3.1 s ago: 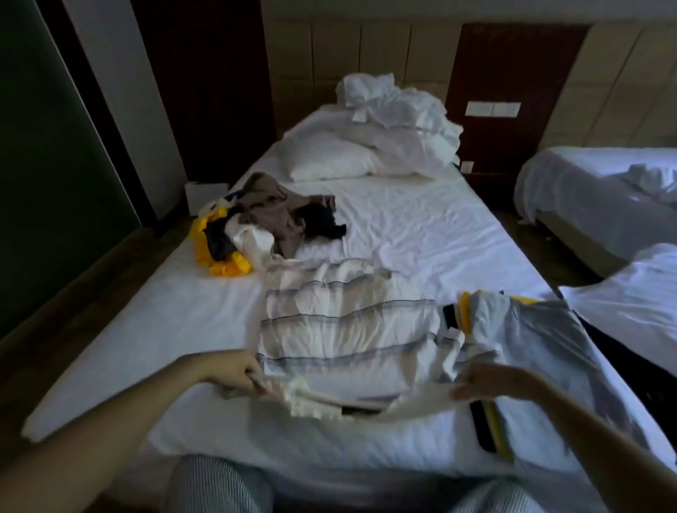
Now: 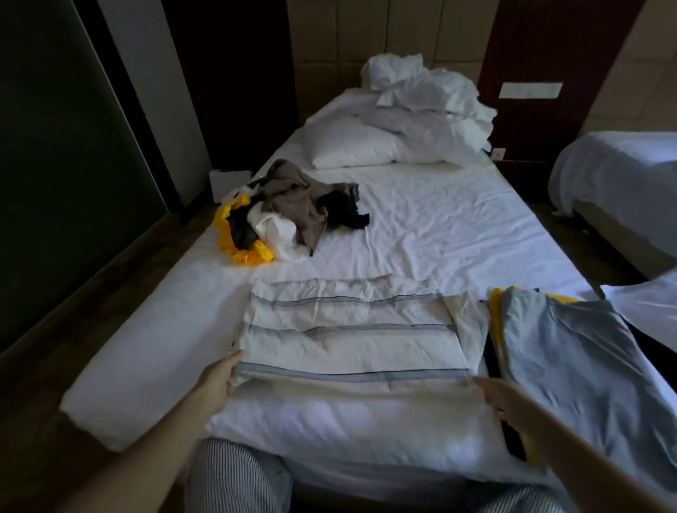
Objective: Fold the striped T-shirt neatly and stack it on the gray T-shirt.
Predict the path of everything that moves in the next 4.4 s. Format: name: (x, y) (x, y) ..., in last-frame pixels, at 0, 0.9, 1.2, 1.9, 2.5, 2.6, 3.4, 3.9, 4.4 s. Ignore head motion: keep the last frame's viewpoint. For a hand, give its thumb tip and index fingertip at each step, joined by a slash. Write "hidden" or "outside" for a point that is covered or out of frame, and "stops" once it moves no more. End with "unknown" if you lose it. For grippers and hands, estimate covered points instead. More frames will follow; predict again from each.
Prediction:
white striped T-shirt: (358, 332) (351, 357) (354, 356) (359, 361) (355, 350) (363, 365) (386, 363) (373, 362) (391, 362)
left hand: (251, 345)/(249, 349) (232, 397)/(229, 395) (280, 358)/(267, 336) (320, 302)/(318, 291) (473, 315)/(461, 302) (486, 337)/(471, 318) (486, 315)/(491, 315) (478, 299)/(475, 296) (504, 311)/(515, 311)
right hand: (467, 378)/(474, 388) (469, 418)/(477, 429) (431, 373)/(441, 351) (414, 322)/(417, 307) (469, 374)/(469, 360) (472, 384)/(470, 367) (482, 337)/(474, 336) (490, 352)/(506, 372) (509, 328)/(498, 320)

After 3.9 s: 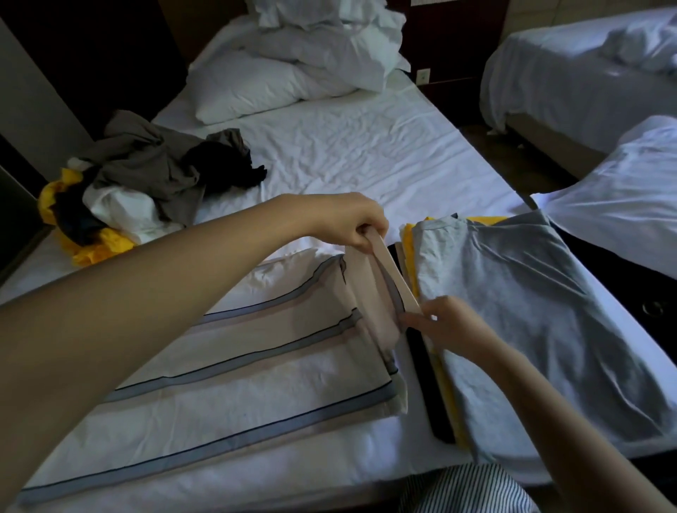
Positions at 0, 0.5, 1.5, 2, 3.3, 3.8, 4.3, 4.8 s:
white striped T-shirt: (238, 370) (267, 362) (267, 360) (257, 362) (225, 355) (213, 364) (204, 350) (226, 375)
left hand: (370, 247)/(368, 244) (409, 255)/(423, 253) (398, 256)/(401, 260) (384, 253)/(407, 241) (358, 299)/(359, 280) (381, 358)/(383, 338) (379, 313)/(370, 303) (381, 312)/(355, 310)
right hand: (398, 313)/(420, 335) (412, 278)/(400, 270) (409, 248)/(407, 234) (410, 291)/(411, 273) (411, 299)/(411, 301) (432, 296)/(426, 315) (363, 379)/(351, 383) (359, 383)/(339, 372)

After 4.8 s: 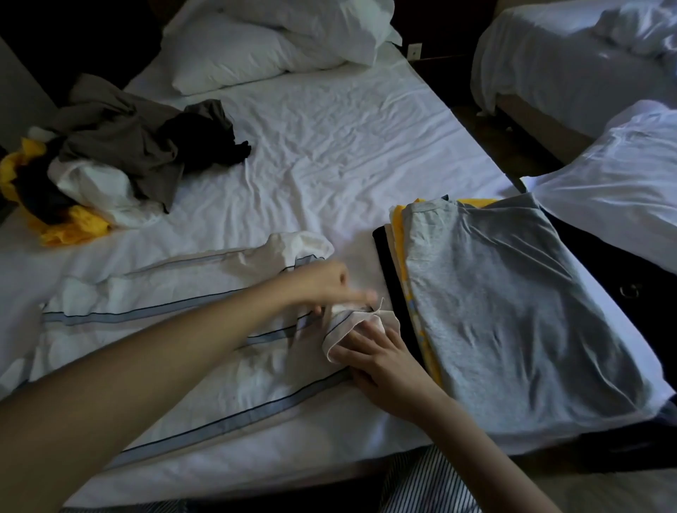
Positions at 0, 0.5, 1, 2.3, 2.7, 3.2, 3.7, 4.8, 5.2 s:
white striped T-shirt: (212, 360) (234, 346) (212, 315) (250, 374) (249, 364) (240, 352) (224, 325) (206, 355) (205, 358)
left hand: (370, 295)/(344, 293) (320, 221)/(325, 219) (349, 233)/(352, 232) (396, 276)/(393, 282) (360, 268)/(363, 270) (333, 259)/(337, 259) (361, 255)/(351, 268) (400, 350)/(402, 329) (409, 323)/(413, 313)
right hand: (348, 366)/(328, 355) (373, 292)/(380, 306) (407, 312)/(410, 310) (409, 336)/(437, 328) (415, 315)/(419, 295) (390, 247)/(406, 267) (414, 256)/(417, 264) (431, 269)/(424, 274) (436, 274)/(435, 280)

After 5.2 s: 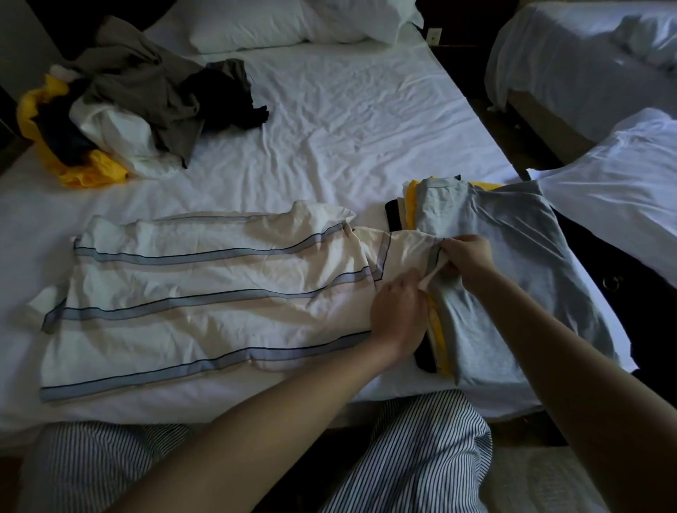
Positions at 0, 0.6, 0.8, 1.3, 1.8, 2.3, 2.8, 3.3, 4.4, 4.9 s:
white striped T-shirt: (224, 300) (209, 300) (211, 298) (207, 301) (207, 299) (198, 294) (198, 289) (206, 300) (205, 308) (214, 306)
left hand: (416, 285)/(419, 277) (335, 316)/(335, 314) (332, 295)/(316, 275) (331, 281)/(343, 268) (307, 277)/(331, 267) (295, 262)/(309, 253) (281, 284)/(307, 263) (339, 286)/(352, 261) (24, 367)/(36, 369) (35, 357)/(48, 348)
right hand: (442, 246)/(442, 250) (327, 240)/(320, 237) (373, 248)/(368, 239) (331, 309)/(353, 274) (348, 315)/(357, 278) (356, 319)/(352, 298) (344, 352)/(336, 321) (309, 341)/(321, 320) (236, 363)/(240, 330) (151, 397)/(183, 345)

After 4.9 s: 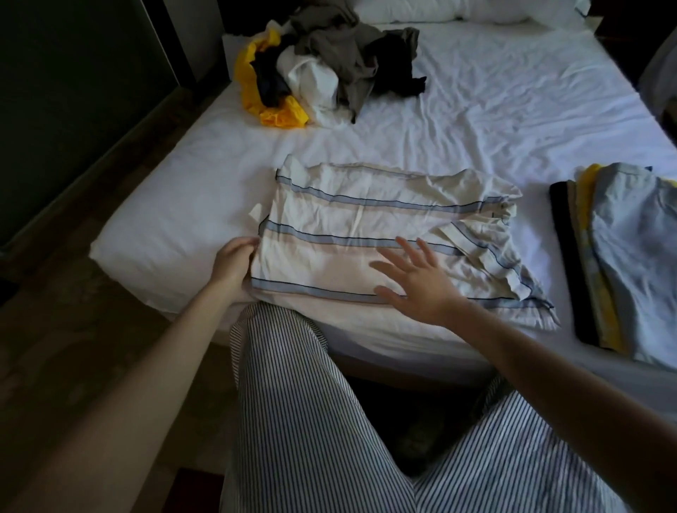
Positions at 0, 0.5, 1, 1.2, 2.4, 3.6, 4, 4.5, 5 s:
white striped T-shirt: (386, 241) (380, 236) (375, 230) (381, 232) (377, 242) (399, 233) (389, 237) (392, 243) (407, 242)
left hand: (256, 245)/(263, 241) (244, 224)/(248, 225) (255, 185)/(250, 209) (240, 198)/(244, 207) (253, 213)/(241, 200) (298, 226)/(293, 214) (269, 252)/(280, 238) (287, 192)/(289, 189) (306, 186)/(307, 184)
right hand: (376, 287)/(367, 263) (275, 229)/(274, 202) (274, 198)/(279, 182) (276, 205)/(276, 184) (293, 184)/(293, 182) (296, 206)/(296, 183) (303, 201)/(313, 186) (252, 312)/(257, 270) (292, 255)/(282, 243)

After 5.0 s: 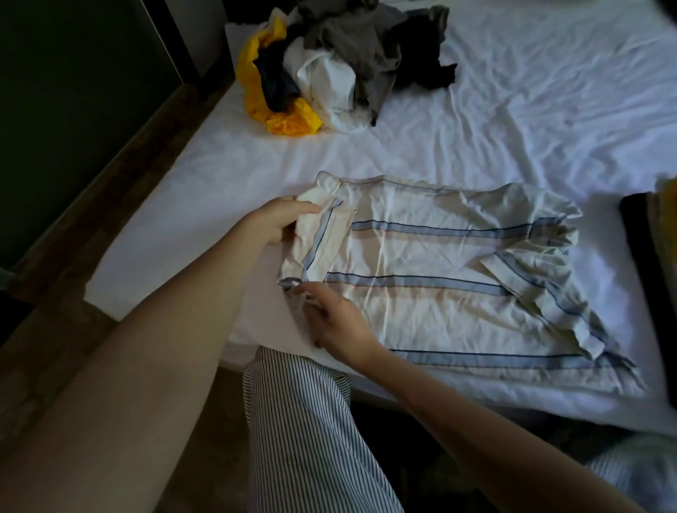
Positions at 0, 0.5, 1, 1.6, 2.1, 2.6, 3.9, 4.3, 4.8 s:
white striped T-shirt: (444, 280) (482, 277) (516, 286) (525, 286) (515, 289) (520, 283) (521, 299) (507, 289) (506, 293)
left hand: (320, 211)/(321, 209) (390, 168)/(392, 178) (541, 174)/(520, 186) (512, 265)/(503, 249) (497, 377)/(485, 313) (448, 356)/(476, 311) (436, 372)/(447, 323) (486, 247)/(483, 226) (497, 217)/(480, 224)
right hand: (307, 303)/(295, 288) (455, 309)/(463, 280) (610, 351)/(605, 328) (592, 299)/(599, 319) (596, 290)/(605, 321) (575, 336)/(583, 349) (587, 380)/(594, 391) (572, 228)/(581, 224) (588, 216)/(591, 226)

